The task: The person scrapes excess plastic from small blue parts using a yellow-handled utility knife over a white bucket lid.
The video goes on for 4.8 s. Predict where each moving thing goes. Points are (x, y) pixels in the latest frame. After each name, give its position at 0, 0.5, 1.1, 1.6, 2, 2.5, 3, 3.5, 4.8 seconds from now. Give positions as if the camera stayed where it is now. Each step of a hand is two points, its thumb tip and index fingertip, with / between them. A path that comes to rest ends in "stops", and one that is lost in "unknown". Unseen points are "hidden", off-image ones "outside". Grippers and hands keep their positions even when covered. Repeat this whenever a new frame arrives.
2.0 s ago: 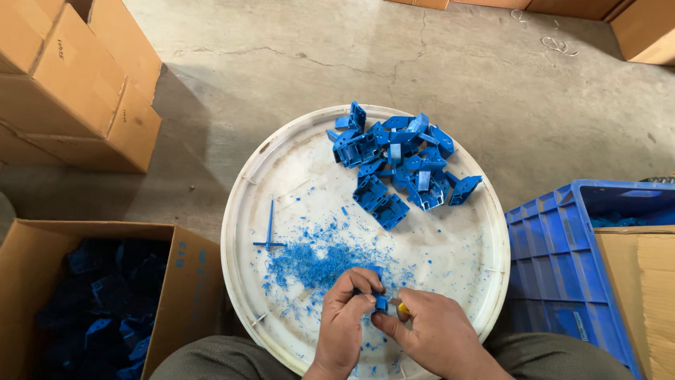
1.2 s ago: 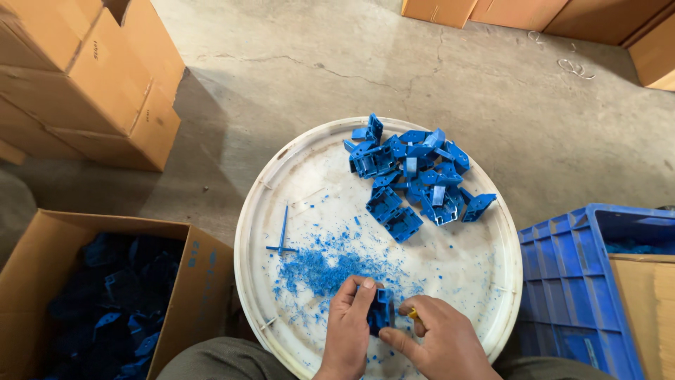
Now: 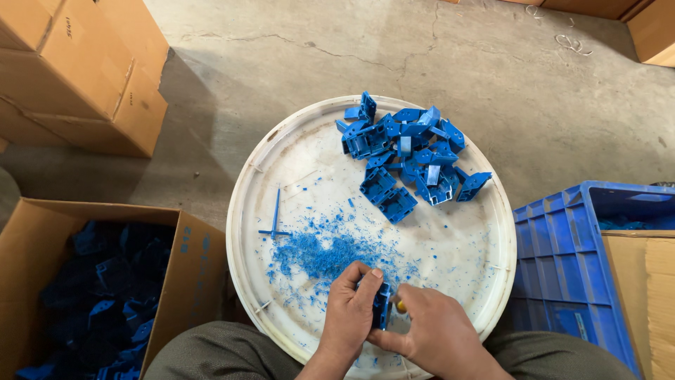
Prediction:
small blue plastic housing: (381, 305) (382, 307) (382, 306) (381, 305) (381, 304) (379, 301) (377, 299) (369, 290) (375, 294)
yellow-handled utility knife: (401, 305) (402, 304) (402, 306) (401, 307) (401, 310) (401, 314) (400, 320) (404, 305) hidden
left hand: (377, 273)/(377, 290) (378, 272)/(377, 291) (376, 272)/(376, 290) (375, 271)/(373, 291) (375, 271)/(373, 290) (372, 269)/(371, 288) (368, 266)/(366, 287) (347, 266)/(355, 269) (351, 261)/(363, 268)
right hand: (373, 340)/(399, 304) (373, 341)/(399, 303) (373, 338)/(403, 306) (370, 340)/(403, 308) (370, 339)/(399, 309) (371, 336)/(402, 314) (369, 334)/(402, 323) (378, 320)/(404, 313) (415, 286)/(407, 303)

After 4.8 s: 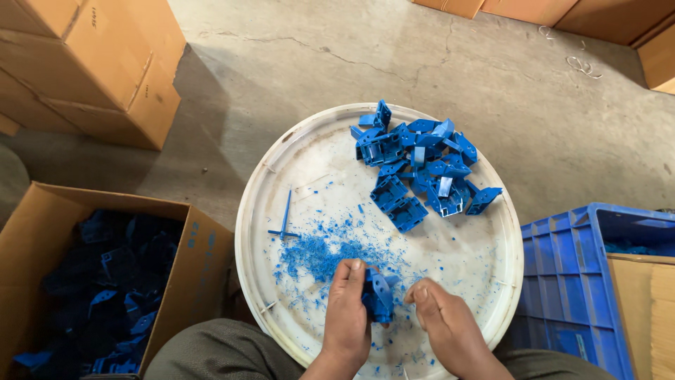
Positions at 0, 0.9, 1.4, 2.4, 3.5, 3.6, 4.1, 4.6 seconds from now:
small blue plastic housing: (378, 297) (381, 303) (376, 291) (382, 292) (382, 301) (382, 301) (386, 301) (395, 291)
yellow-handled utility knife: hidden hidden (409, 300) (409, 304) (420, 308) (420, 310) (419, 318) (421, 297)
left hand: (355, 262)/(366, 270) (374, 265)/(377, 279) (365, 259)/(363, 266) (374, 261)/(372, 274) (387, 270)/(378, 286) (388, 270)/(379, 285) (388, 269)/(380, 283) (366, 270)/(368, 260)
right hand: (418, 290)/(409, 307) (399, 307)/(406, 308) (383, 325)/(399, 290) (380, 321)/(400, 291) (379, 339)/(403, 312) (379, 341)/(409, 321) (387, 340)/(410, 314) (402, 297)/(402, 299)

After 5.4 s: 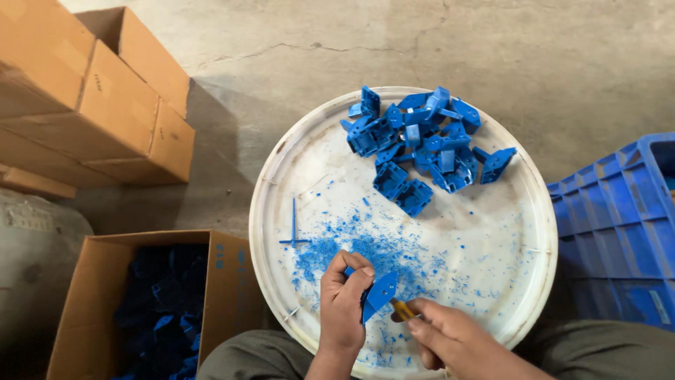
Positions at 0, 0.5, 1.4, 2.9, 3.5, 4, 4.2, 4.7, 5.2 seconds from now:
small blue plastic housing: (374, 292) (375, 293) (376, 288) (372, 285) (369, 281) (374, 283) (372, 282) (370, 277) (377, 278)
yellow-handled utility knife: (404, 311) (392, 316) (400, 296) (401, 309) (413, 303) (414, 296) (416, 305) (409, 291) (408, 299)
left hand: (368, 272)/(361, 280) (368, 272)/(362, 282) (363, 266)/(360, 276) (361, 264)/(356, 274) (354, 261)/(353, 261) (361, 262)/(356, 265) (360, 261)/(355, 263) (367, 265)/(359, 251) (370, 256)/(365, 267)
right hand: (411, 324)/(396, 323) (399, 332)/(390, 336) (409, 311)/(398, 291) (409, 322)/(399, 304) (418, 318)/(416, 301) (421, 311)/(426, 307) (428, 321)/(430, 317) (419, 305)/(409, 310) (417, 312)/(410, 298)

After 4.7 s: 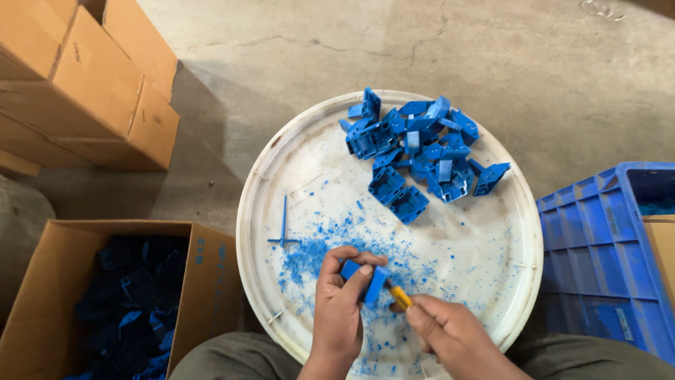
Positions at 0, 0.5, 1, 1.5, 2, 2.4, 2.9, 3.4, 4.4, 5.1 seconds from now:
small blue plastic housing: (367, 282) (372, 283) (374, 293) (367, 292) (370, 299) (371, 301) (372, 299) (384, 270) (379, 281) (385, 301)
yellow-handled utility knife: (402, 298) (401, 306) (388, 325) (399, 318) (396, 316) (404, 337) (409, 343) (432, 282) (431, 283) (407, 313)
left hand: (364, 269)/(358, 255) (367, 260)/(362, 270) (370, 272)/(365, 275) (365, 272)/(357, 275) (366, 277)/(359, 281) (369, 279)/(362, 284) (368, 279)/(361, 281) (390, 278)/(384, 277) (401, 311)/(385, 264) (399, 332)/(401, 292)
right hand: (411, 312)/(400, 317) (410, 320)/(403, 305) (398, 342)/(396, 336) (409, 338)/(400, 318) (405, 337)/(394, 310) (402, 351)/(397, 344) (415, 359)/(413, 352) (421, 293)/(431, 289) (433, 296)/(423, 273) (415, 325)/(410, 311)

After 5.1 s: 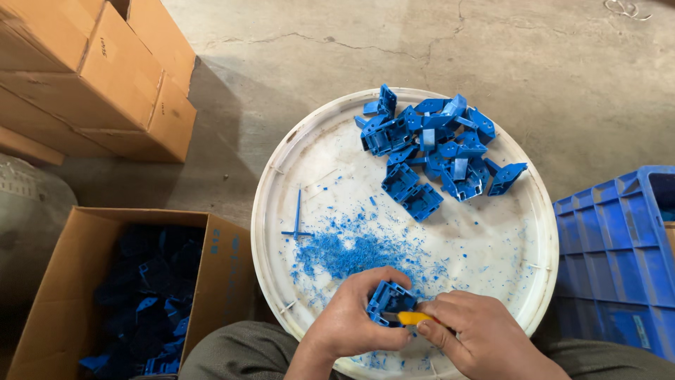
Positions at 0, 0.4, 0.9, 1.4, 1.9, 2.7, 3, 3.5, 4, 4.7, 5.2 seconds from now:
yellow-handled utility knife: (413, 318) (413, 317) (412, 308) (414, 303) (417, 296) (421, 306) (420, 303) (418, 305) (420, 305) (417, 304) (417, 298)
left hand: (405, 336)/(407, 296) (415, 340)/(409, 299) (425, 327)/(408, 294) (429, 317)/(408, 287) (429, 312)/(406, 277) (421, 325)/(405, 281) (424, 323)/(406, 280) (428, 322)/(408, 288) (421, 320)/(405, 281) (422, 320)/(405, 281) (425, 315)/(403, 279)
right hand: (421, 330)/(416, 316) (422, 330)/(420, 307) (426, 325)/(420, 300) (428, 318)/(425, 293) (427, 310)/(420, 292) (429, 315)/(423, 299) (428, 312)/(424, 296) (427, 317)/(425, 294) (427, 314)/(423, 300) (426, 312)/(425, 297) (427, 310)/(425, 291)

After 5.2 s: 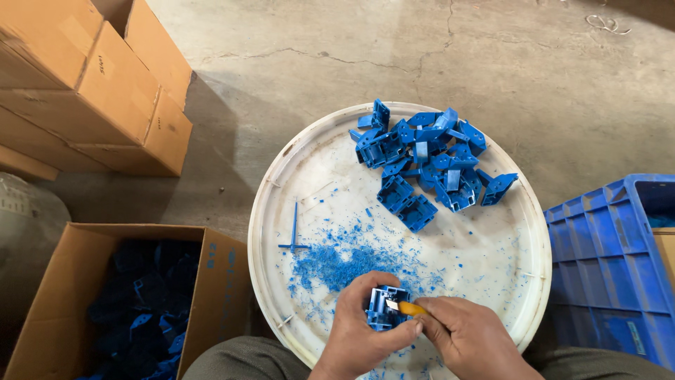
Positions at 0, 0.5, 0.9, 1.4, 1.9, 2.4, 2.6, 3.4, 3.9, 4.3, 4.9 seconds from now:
left hand: (420, 326)/(398, 290) (402, 316)/(394, 286) (404, 319)/(398, 287) (407, 322)/(398, 292) (425, 316)/(402, 292) (427, 318)/(398, 285) (429, 322)/(399, 286) (423, 319)/(396, 286) (423, 323)/(397, 287) stops
right hand: (422, 321)/(420, 302) (426, 312)/(422, 310) (426, 311)/(422, 314) (422, 318)/(414, 300) (427, 322)/(411, 283) (429, 310)/(424, 307) (427, 310)/(429, 319) (420, 314)/(416, 328) (425, 321)/(422, 297) (425, 325)/(418, 294) (424, 324)/(417, 293)

